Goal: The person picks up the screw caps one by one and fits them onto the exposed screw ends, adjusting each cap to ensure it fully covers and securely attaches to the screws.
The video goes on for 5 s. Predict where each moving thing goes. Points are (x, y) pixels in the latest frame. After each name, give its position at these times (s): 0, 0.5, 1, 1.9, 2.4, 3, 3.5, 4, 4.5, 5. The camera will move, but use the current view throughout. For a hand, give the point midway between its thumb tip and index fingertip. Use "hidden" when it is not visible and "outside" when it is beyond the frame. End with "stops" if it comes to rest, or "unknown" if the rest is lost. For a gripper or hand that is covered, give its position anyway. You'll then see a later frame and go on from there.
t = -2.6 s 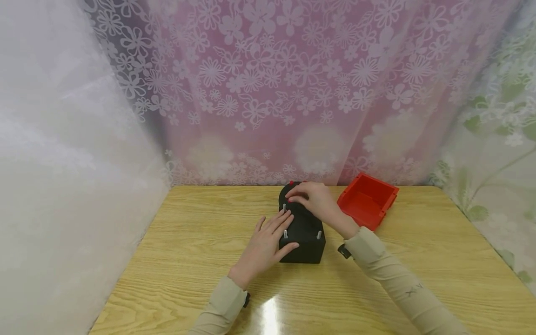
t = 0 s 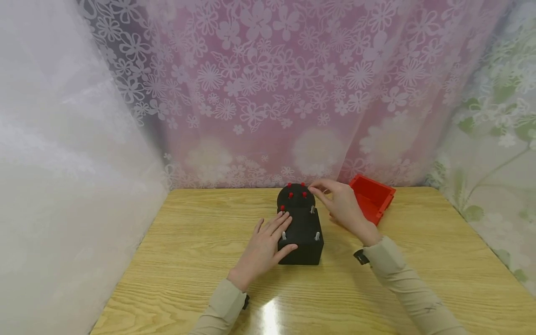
right hand: (314, 190) (338, 178) (360, 181) (374, 196) (373, 197) (373, 199) (370, 199) (365, 194) (360, 189) (353, 188)

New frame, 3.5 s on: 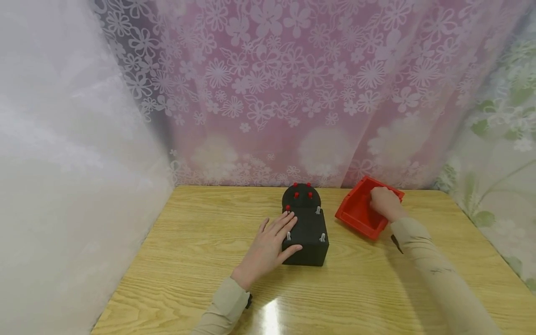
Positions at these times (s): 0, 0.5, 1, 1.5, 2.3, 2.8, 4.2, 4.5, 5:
small red screw cap: hidden hidden (363, 192) (356, 192) (337, 201) (329, 203) (320, 206) stops
right hand: (377, 201) (373, 196) (367, 191) (361, 189) (344, 197) (335, 199) (325, 204) (324, 206) (332, 200)

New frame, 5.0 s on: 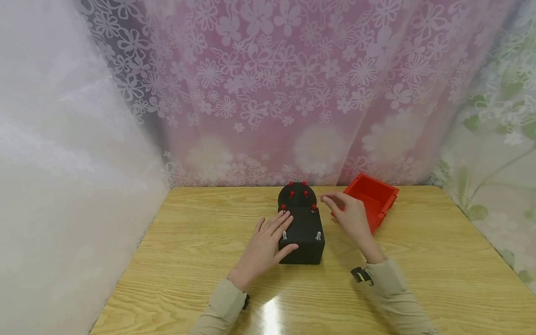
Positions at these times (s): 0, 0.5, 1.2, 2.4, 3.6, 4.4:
right hand: (327, 198) (340, 191) (370, 185) (376, 199) (371, 201) (359, 190)

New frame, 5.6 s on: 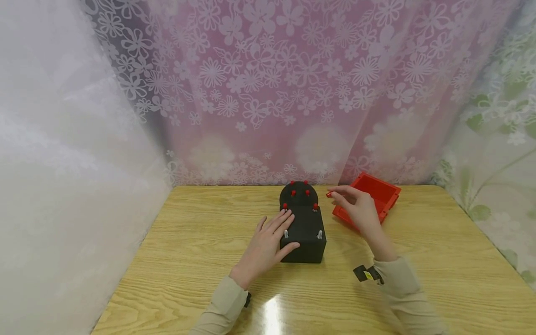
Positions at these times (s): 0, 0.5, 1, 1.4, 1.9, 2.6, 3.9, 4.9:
small red screw cap: (328, 195) (310, 202) (293, 214) (287, 227) (285, 230) stops
right hand: (334, 192) (317, 200) (300, 213) (294, 223) (292, 229) (290, 231) (349, 182) unknown

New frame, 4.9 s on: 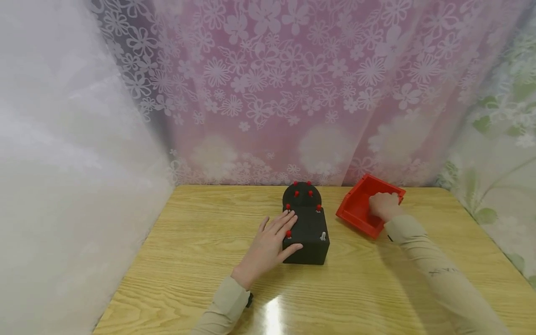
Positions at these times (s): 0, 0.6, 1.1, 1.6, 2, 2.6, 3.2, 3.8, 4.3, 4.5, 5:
small red screw cap: hidden hidden hidden hidden hidden (358, 195) (345, 204) (332, 213) (325, 221) (324, 227) (324, 230)

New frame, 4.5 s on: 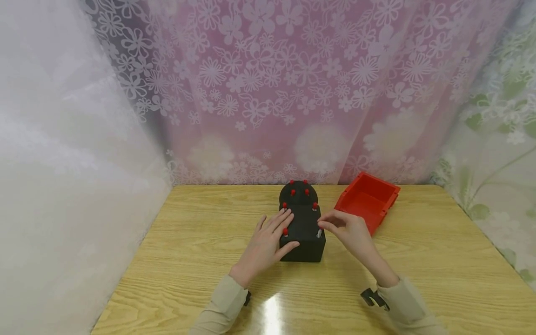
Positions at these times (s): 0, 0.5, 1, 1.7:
right hand: (324, 223) (324, 226) (325, 229) (325, 233)

